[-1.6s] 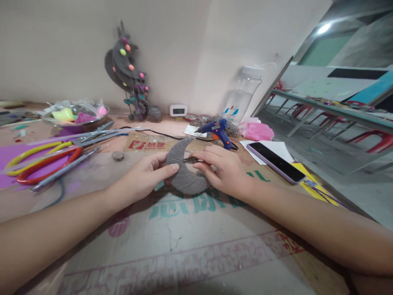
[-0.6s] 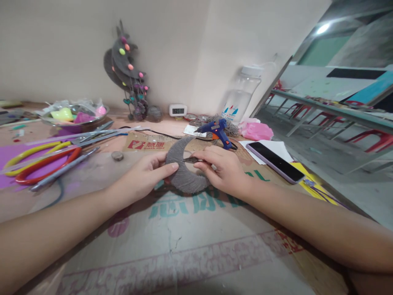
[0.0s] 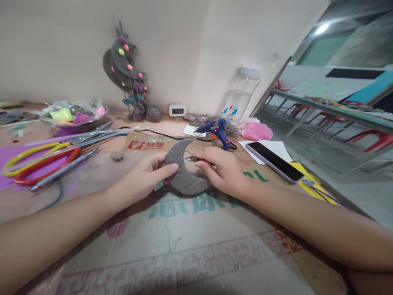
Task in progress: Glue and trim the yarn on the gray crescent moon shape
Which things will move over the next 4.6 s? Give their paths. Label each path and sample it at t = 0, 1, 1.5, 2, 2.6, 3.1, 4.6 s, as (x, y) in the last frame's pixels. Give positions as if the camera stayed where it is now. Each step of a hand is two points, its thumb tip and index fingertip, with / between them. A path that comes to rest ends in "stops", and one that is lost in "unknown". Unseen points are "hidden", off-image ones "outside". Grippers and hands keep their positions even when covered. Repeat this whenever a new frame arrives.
gray yarn-wrapped crescent moon: (181, 173) (180, 168) (188, 173) (191, 177) (193, 177) (184, 164) (182, 161)
small metal thread snips: (200, 161) (200, 174) (207, 153) (204, 154) (202, 155) (200, 163) (194, 166)
left hand: (182, 165)/(188, 164) (178, 158)/(179, 175) (185, 172)/(182, 185) (186, 175)/(185, 183) (187, 179)/(191, 165) (182, 172)/(183, 151) (182, 172)/(184, 150)
right hand: (197, 162)/(191, 158) (197, 172)/(192, 174) (194, 156)/(202, 167) (190, 157)/(201, 167) (191, 158)/(197, 163) (198, 171)/(192, 155) (196, 167)/(195, 163)

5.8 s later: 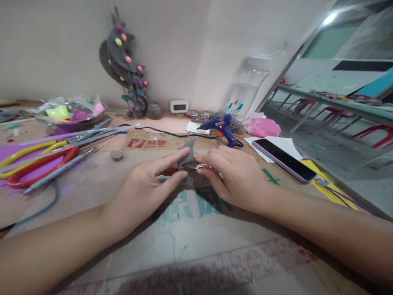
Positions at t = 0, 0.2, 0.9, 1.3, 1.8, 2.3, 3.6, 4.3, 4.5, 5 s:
small metal thread snips: (200, 166) (199, 166) (200, 167) (199, 166) (199, 165) (198, 167) (200, 166) (201, 165) (212, 156) (204, 175)
left hand: (185, 171)/(188, 149) (185, 172)/(188, 150) (186, 172)/(187, 147) (185, 172)/(188, 146) (186, 172)/(188, 147) (185, 173)/(189, 148) (186, 172)/(188, 147) (186, 171)/(187, 146) (185, 168)/(185, 139) (191, 178)/(189, 165)
right hand: (201, 168)/(200, 164) (201, 167)/(201, 165) (202, 169)/(200, 163) (202, 167)/(201, 163) (202, 167)/(201, 162) (202, 167)/(202, 166) (200, 168)/(201, 164) (201, 168)/(201, 162) (202, 166)/(203, 149) (204, 172)/(196, 175)

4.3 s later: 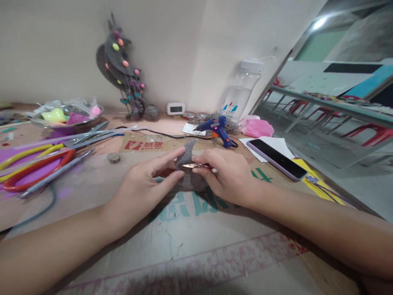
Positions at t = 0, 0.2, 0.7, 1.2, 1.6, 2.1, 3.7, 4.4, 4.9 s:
gray yarn-wrapped crescent moon: (184, 160) (183, 161) (177, 164) (178, 176) (179, 164) (180, 159) (180, 159) (181, 164) (183, 160)
small metal thread snips: (196, 166) (207, 156) (200, 175) (198, 169) (199, 175) (200, 173) (199, 172) (201, 167) (203, 164)
left hand: (182, 172)/(183, 148) (181, 168)/(181, 141) (187, 178)/(185, 166) (176, 157)/(174, 176) (188, 179)/(183, 173) (183, 162)/(170, 181) (183, 169)/(179, 175) unknown
right hand: (197, 168)/(197, 163) (197, 166)/(198, 150) (199, 172)/(192, 175) (190, 172)/(189, 173) (199, 173)/(194, 178) (198, 171)/(194, 176) (201, 170)/(195, 175) (201, 168)/(195, 172) (200, 166)/(200, 172)

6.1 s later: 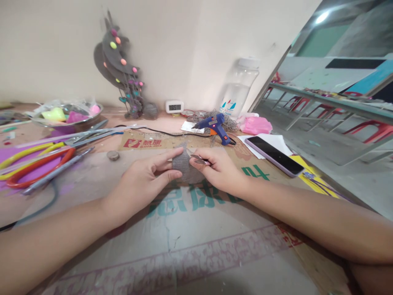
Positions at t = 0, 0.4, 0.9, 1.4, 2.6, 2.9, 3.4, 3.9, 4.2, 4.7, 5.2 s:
gray yarn-wrapped crescent moon: (184, 166) (185, 167) (181, 160) (182, 167) (192, 178) (190, 177) (183, 171) (183, 173) (181, 165) (176, 166) (176, 164)
small metal thread snips: (200, 160) (202, 162) (201, 171) (203, 169) (199, 152) (202, 150) (200, 157) (200, 159) (200, 160) (197, 158) (195, 160)
left hand: (182, 171)/(182, 149) (184, 171)/(183, 154) (180, 162)/(176, 173) (178, 162)/(171, 179) (186, 177)/(183, 185) (186, 174)/(181, 157) (178, 165)/(172, 162) (180, 165)/(177, 154) (181, 168)/(181, 155) (175, 165)/(175, 153) (175, 166)/(175, 154)
right hand: (191, 161)/(200, 169) (195, 162)/(198, 169) (200, 169)/(193, 173) (195, 168)/(193, 169) (186, 155)/(199, 166) (190, 153)/(197, 164) (188, 159)/(196, 168) (189, 162)/(198, 172) (190, 165)/(190, 164) (196, 162)/(190, 155) (193, 164)/(189, 156)

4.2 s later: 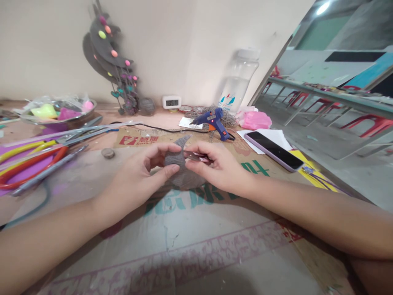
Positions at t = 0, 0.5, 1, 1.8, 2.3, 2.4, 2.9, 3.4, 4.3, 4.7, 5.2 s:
gray yarn-wrapped crescent moon: (179, 161) (173, 163) (173, 161) (173, 161) (173, 158) stops
small metal thread snips: (198, 157) (195, 154) (193, 156) (195, 150) (202, 152) (201, 157) (204, 166) (194, 155) stops
left hand: (178, 165)/(178, 152) (172, 161)/(172, 149) (173, 163)/(172, 151) (172, 162)/(173, 150) (173, 162)/(174, 145) stops
right hand: (187, 161)/(188, 160) (194, 158)/(188, 151) (191, 160)/(187, 152) (194, 156)/(187, 144) (191, 160)/(192, 152) (190, 161)/(193, 159) (196, 164)/(197, 169) (193, 160)/(187, 149) (192, 158)/(189, 151) stops

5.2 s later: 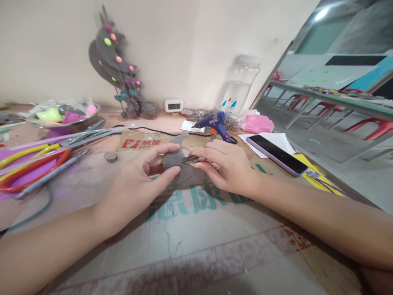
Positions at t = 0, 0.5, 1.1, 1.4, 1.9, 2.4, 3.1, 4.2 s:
small metal thread snips: (196, 160) (195, 161) (202, 172) (202, 176) (208, 169) (208, 168) (207, 176) (201, 165)
left hand: (180, 167)/(179, 148) (181, 168)/(179, 150) (176, 166)/(178, 147) (172, 158)/(177, 149) (179, 168)/(181, 147) (177, 169)/(182, 150) (178, 167)/(183, 156) (181, 164)/(179, 143)
right hand: (196, 164)/(190, 156) (195, 165)/(190, 158) (198, 168)/(194, 167) (201, 167)/(195, 171) (206, 166)/(198, 169) (206, 165)/(200, 168) (206, 165)/(200, 171) (189, 166)/(193, 175)

